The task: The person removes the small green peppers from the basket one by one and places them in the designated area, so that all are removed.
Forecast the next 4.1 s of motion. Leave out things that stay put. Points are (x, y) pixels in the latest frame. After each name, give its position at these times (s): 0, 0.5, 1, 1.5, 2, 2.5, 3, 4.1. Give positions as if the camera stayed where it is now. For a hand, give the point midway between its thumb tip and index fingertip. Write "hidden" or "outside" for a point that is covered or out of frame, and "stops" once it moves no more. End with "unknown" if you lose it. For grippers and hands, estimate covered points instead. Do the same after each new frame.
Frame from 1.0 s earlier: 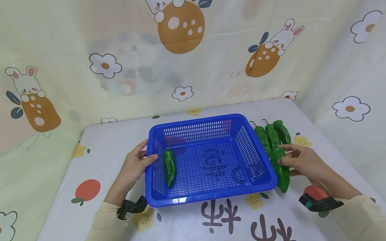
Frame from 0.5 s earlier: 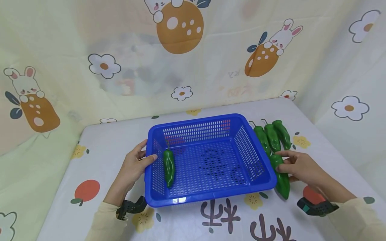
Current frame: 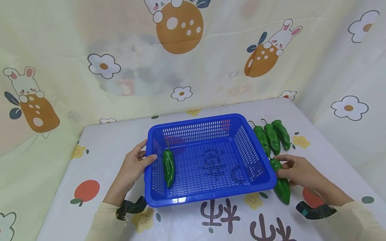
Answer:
green pepper: (280, 183) (281, 188) (283, 191) (283, 192) (278, 183) stops
right hand: (279, 164) (278, 169) (279, 171) (279, 171) (282, 161) (257, 133) (196, 139) (174, 156)

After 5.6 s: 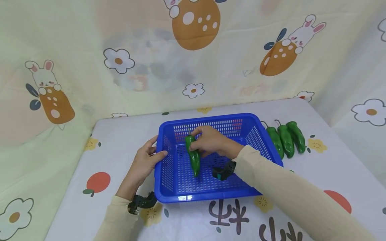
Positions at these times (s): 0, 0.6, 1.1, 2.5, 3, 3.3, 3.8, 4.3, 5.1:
green pepper: (194, 155) (210, 151) (224, 151) (274, 154) (294, 157) (303, 163) (310, 172) (314, 180) (312, 186)
right hand: (196, 143) (213, 138) (225, 137) (276, 139) (296, 141) (304, 146) (312, 156) (315, 164) (312, 169)

